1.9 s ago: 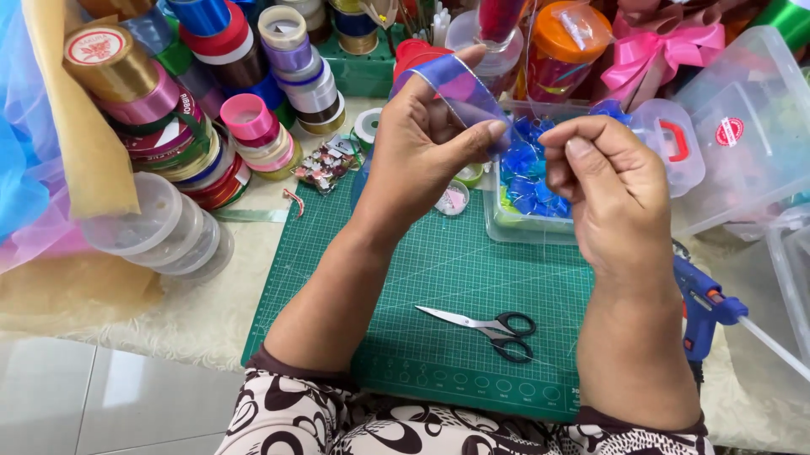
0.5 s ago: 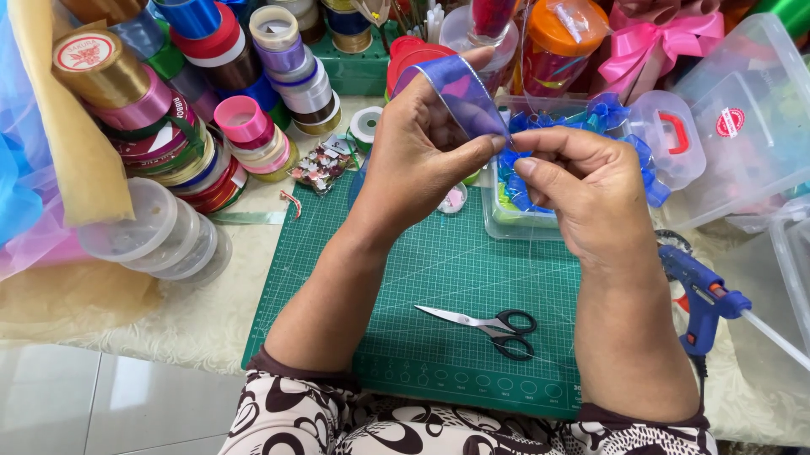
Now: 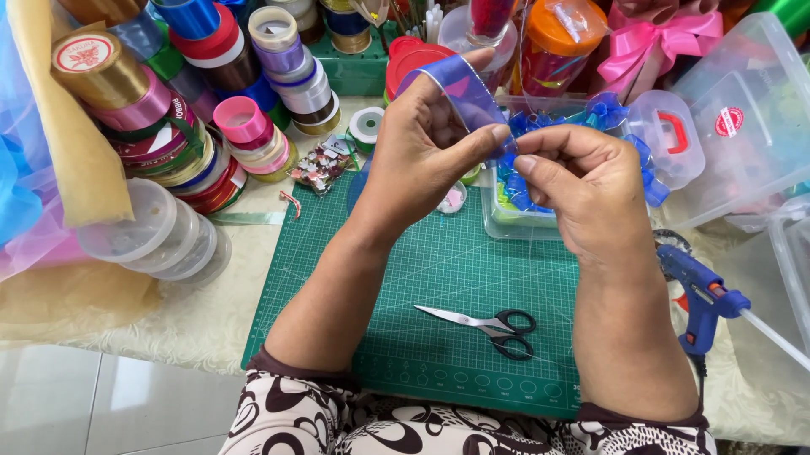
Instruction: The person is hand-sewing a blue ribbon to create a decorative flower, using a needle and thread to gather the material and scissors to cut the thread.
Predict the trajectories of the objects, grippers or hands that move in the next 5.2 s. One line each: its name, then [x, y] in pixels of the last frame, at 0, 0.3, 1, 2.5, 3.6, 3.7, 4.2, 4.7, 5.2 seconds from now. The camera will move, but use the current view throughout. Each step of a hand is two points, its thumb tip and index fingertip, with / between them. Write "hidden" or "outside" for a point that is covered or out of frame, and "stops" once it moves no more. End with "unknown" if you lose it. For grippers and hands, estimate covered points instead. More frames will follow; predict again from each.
sheer blue ribbon: [471, 100] [470, 99] [481, 100] [496, 109] [495, 110] [501, 115] [499, 101] [510, 107] [506, 102]
sewing needle with thread: [514, 149] [513, 151] [523, 143] [533, 135] [534, 135] [538, 138] [534, 138] [545, 132] [535, 132]
left hand: [508, 134]/[493, 55] [506, 131]/[491, 54] [519, 135]/[503, 51] [532, 132]/[522, 73] [537, 134]/[530, 107] [539, 133]/[533, 116] [509, 127]/[503, 72] [545, 128]/[542, 112] [522, 130]/[520, 103]
right hand: [518, 161]/[517, 145] [521, 165]/[517, 147] [525, 151]/[526, 143] [537, 141]/[530, 122] [541, 147]/[542, 129] [540, 146]/[539, 125] [541, 153]/[543, 139] [548, 142]/[549, 128] [542, 151]/[543, 133]

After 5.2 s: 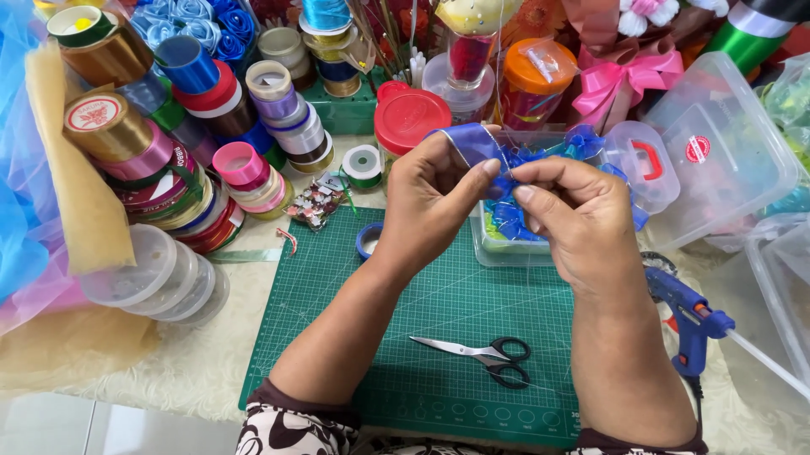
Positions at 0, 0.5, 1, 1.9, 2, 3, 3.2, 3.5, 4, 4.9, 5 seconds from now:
left hand: [496, 173]/[493, 149] [506, 166]/[505, 142] [500, 165]/[494, 149] [511, 175]/[504, 145] [507, 170]/[501, 139] [498, 163]/[489, 155] [492, 167]/[480, 160] [495, 173]/[485, 153] [494, 174]/[488, 152] [503, 163]/[490, 141] [504, 163]/[496, 140]

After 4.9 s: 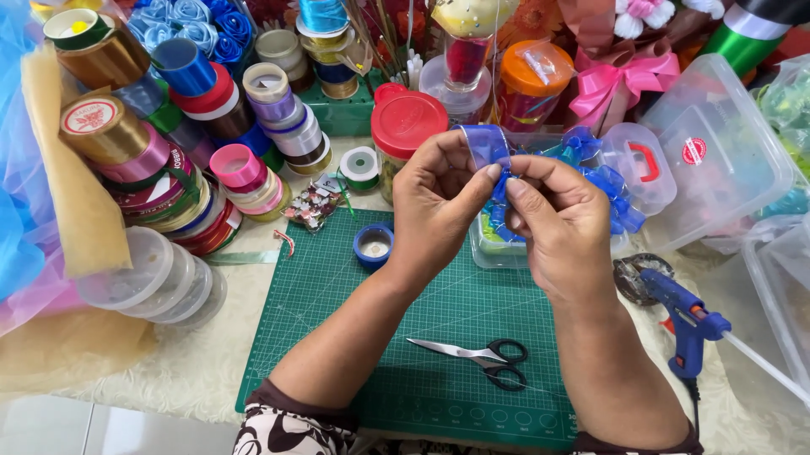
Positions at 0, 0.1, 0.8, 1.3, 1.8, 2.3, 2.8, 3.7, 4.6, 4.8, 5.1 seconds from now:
sheer blue ribbon: [489, 148] [486, 148] [478, 149] [483, 153] [473, 151] [480, 153] [468, 147] stops
left hand: [498, 166]/[485, 144] [499, 166]/[492, 143] [486, 154]/[487, 151] [500, 165]/[492, 160] [493, 159]/[490, 153] [503, 165]/[494, 155] [489, 157]/[488, 141] [489, 161]/[485, 150] [494, 162]/[492, 153] [493, 164]/[491, 157] [487, 164]/[484, 157]

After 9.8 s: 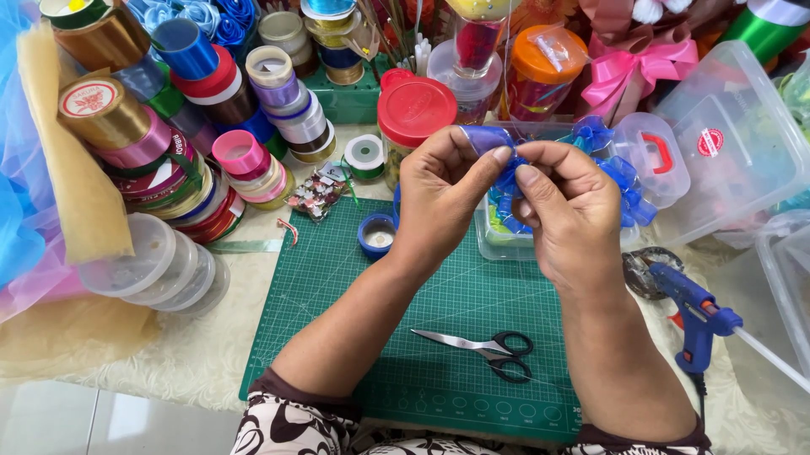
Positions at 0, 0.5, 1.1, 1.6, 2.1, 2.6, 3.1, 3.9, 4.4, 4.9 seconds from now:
left hand: [507, 150]/[500, 150] [498, 141]/[508, 142] [509, 152]/[504, 154] [502, 151]/[497, 151] [514, 147]/[511, 142] [504, 155]/[500, 142] [490, 153]/[488, 143] [513, 148]/[514, 138] [513, 158]/[508, 149] [500, 149]/[492, 159]

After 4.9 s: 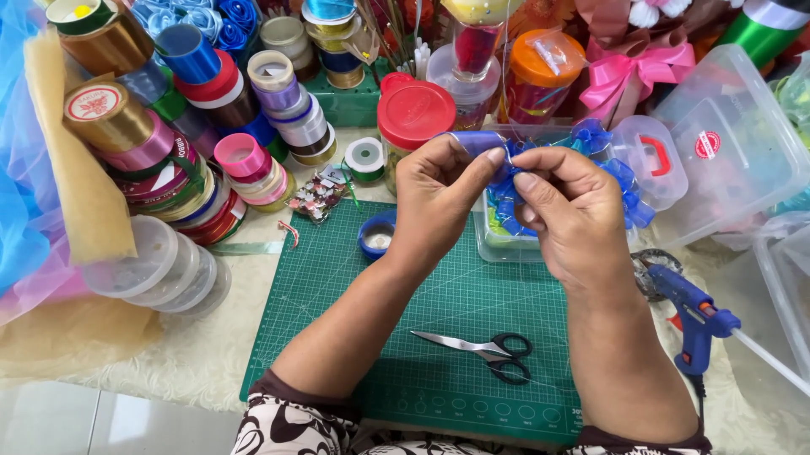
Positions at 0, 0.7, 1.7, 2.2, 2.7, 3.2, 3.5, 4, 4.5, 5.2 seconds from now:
left hand: [498, 152]/[490, 162] [506, 160]/[502, 137] [496, 152]/[494, 146] [513, 156]/[507, 151] [506, 156]/[509, 130] [516, 162]/[511, 146] [501, 154]/[499, 135] [496, 156]/[492, 139] [505, 157]/[500, 140] [505, 163]/[502, 151]
right hand: [520, 176]/[515, 164] [524, 171]/[519, 159] [520, 175]/[516, 163] [519, 168]/[515, 154] [521, 169]/[516, 157] [520, 165]/[515, 148] [521, 170]/[516, 157] [519, 174]/[515, 166] [522, 171]/[514, 157] [520, 169]/[516, 156]

